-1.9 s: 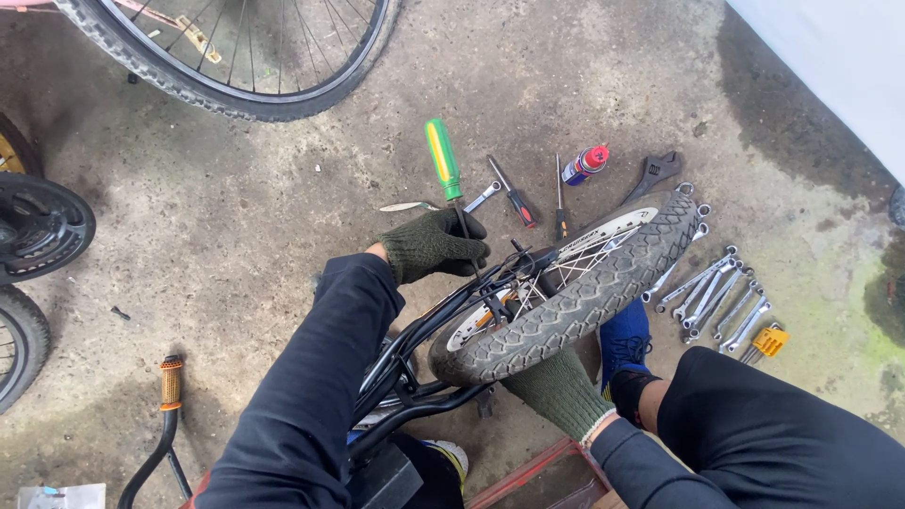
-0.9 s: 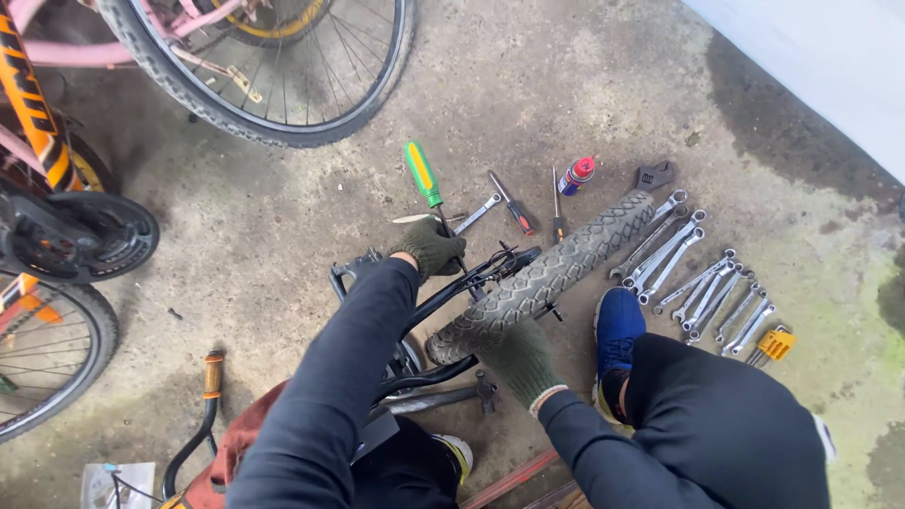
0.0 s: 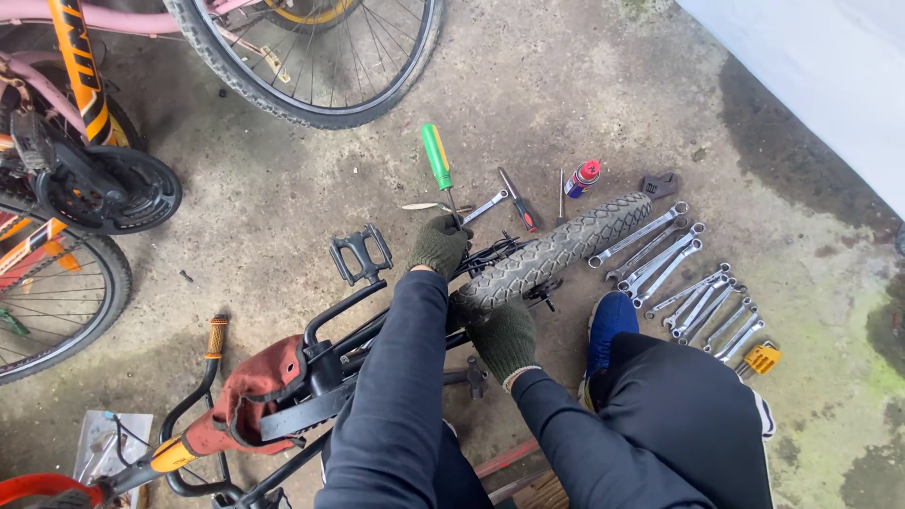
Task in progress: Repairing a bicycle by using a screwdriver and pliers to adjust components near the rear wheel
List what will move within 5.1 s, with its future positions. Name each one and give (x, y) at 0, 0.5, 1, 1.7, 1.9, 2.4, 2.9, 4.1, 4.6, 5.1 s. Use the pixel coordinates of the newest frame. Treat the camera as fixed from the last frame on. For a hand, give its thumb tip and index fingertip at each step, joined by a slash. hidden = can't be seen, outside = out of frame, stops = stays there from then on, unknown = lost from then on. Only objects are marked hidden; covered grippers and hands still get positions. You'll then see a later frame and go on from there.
green and yellow screwdriver: (444, 181) (449, 187) (453, 178) (440, 183) (450, 176) (462, 180) (454, 173) (455, 174) stops
right hand: (448, 308)/(465, 301) (465, 307)/(482, 307) (468, 310)/(481, 294) (465, 304)/(481, 305) (474, 309)/(482, 296) (471, 307)/(480, 291) (470, 304)/(480, 299) (469, 308)/(480, 288) (466, 307)/(478, 298) (471, 312)/(485, 295)

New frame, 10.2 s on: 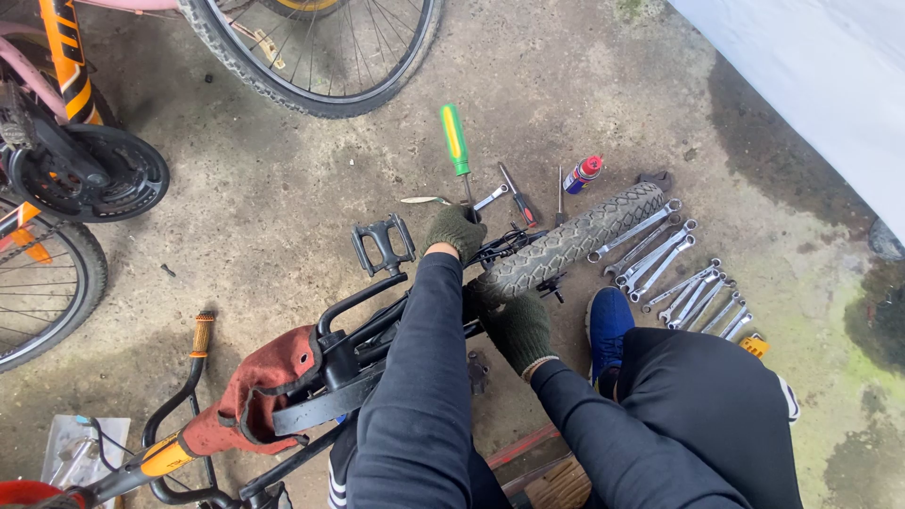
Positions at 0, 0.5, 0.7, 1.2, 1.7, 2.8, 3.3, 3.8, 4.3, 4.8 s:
green and yellow screwdriver: (462, 167) (485, 165) (480, 168) (510, 178) (418, 48) (454, 131) (407, 123) (432, 103) (466, 58) (478, 60)
left hand: (483, 229)/(476, 223) (485, 233)/(481, 224) (481, 233)/(478, 224) (483, 226)/(481, 216) (466, 144)/(453, 111) (483, 163)/(490, 140) (461, 170)/(458, 155) (457, 176)/(459, 145) (480, 149)/(482, 118) (486, 133)/(505, 111)

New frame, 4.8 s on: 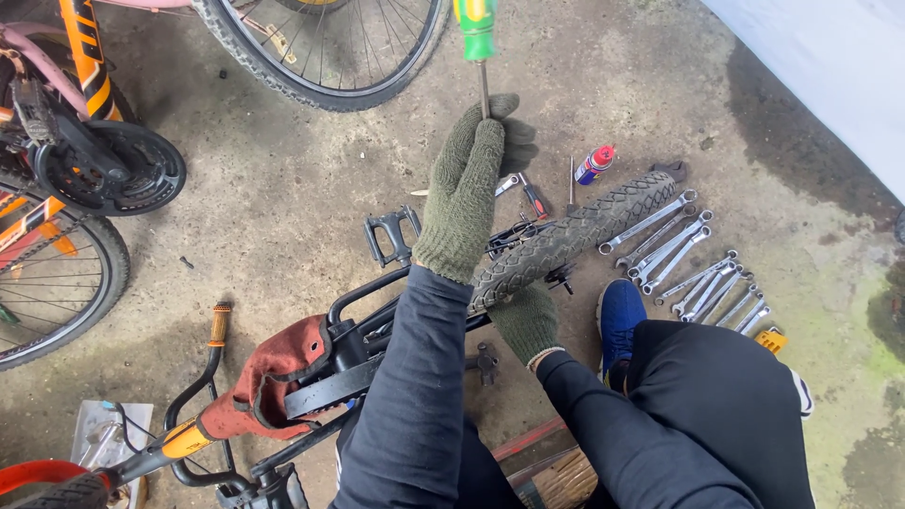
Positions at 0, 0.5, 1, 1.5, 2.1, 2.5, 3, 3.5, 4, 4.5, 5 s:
green and yellow screwdriver: (479, 49) (484, 88) (477, 107) (482, 151) (474, 155) (481, 157) (483, 158) (478, 157) (476, 160) (498, 160) (494, 160)
left hand: (487, 123)/(508, 100) (516, 148)/(519, 99) (492, 160)/(493, 124) (496, 194)/(494, 182) (490, 194)/(489, 182) (492, 199)/(493, 185) (496, 200)/(492, 192) (496, 202)/(492, 195) (492, 203)/(486, 194) (502, 209)/(499, 200) (502, 211)/(499, 201)

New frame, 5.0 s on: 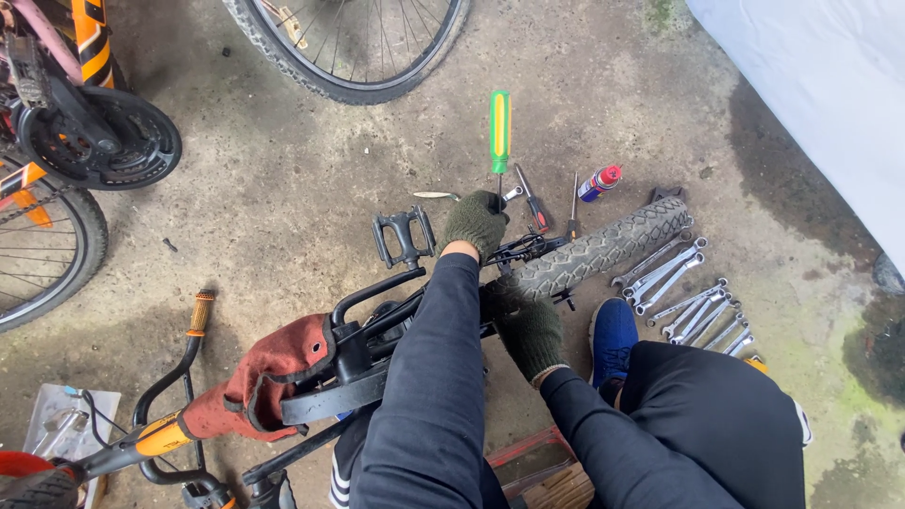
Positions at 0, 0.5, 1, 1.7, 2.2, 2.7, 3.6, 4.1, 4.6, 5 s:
green and yellow screwdriver: (499, 165) (494, 162) (489, 164) (497, 164) (496, 162) (495, 165) (490, 166) (484, 173) (470, 162) (517, 194)
left hand: (503, 218)/(500, 208) (500, 214)/(492, 204) (502, 214)/(495, 209) (500, 219)/(499, 209) (501, 220)/(495, 210) (500, 218)/(498, 209) (499, 218)/(500, 211) (500, 219)/(482, 212) (473, 189)/(472, 196) (495, 224)/(488, 219)

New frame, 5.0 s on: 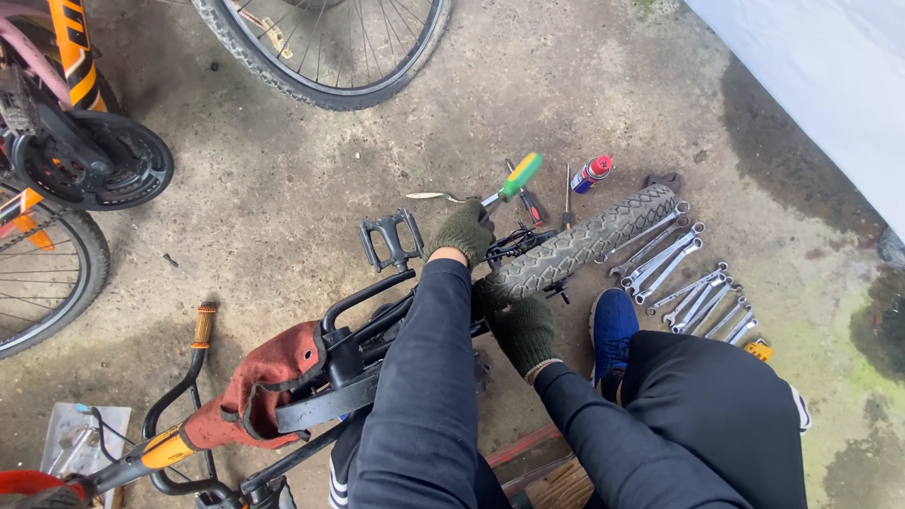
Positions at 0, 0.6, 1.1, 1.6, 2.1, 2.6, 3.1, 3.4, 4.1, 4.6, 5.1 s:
green and yellow screwdriver: (508, 191) (519, 214) (513, 214) (515, 218) (512, 217) (511, 218) (514, 220) (506, 219) (509, 70) (449, 65) (435, 143)
left hand: (487, 222)/(480, 217) (489, 233)/(488, 228) (490, 234)/(487, 230) (489, 234)/(483, 232) (488, 236)/(483, 233) (485, 234)/(482, 231) (486, 232)/(484, 231) (482, 226)/(478, 228) (496, 157)/(512, 133) (502, 148)/(498, 118) (491, 157)/(485, 121)
right hand: (486, 305)/(501, 305) (486, 304)/(502, 305) (478, 305)/(493, 298) (482, 309)/(499, 297) (480, 304)/(496, 297) (478, 308)/(494, 300) (479, 307)/(495, 294) (480, 306)/(495, 298) (486, 304)/(495, 305) (484, 299)/(493, 291) (483, 283)/(498, 285)

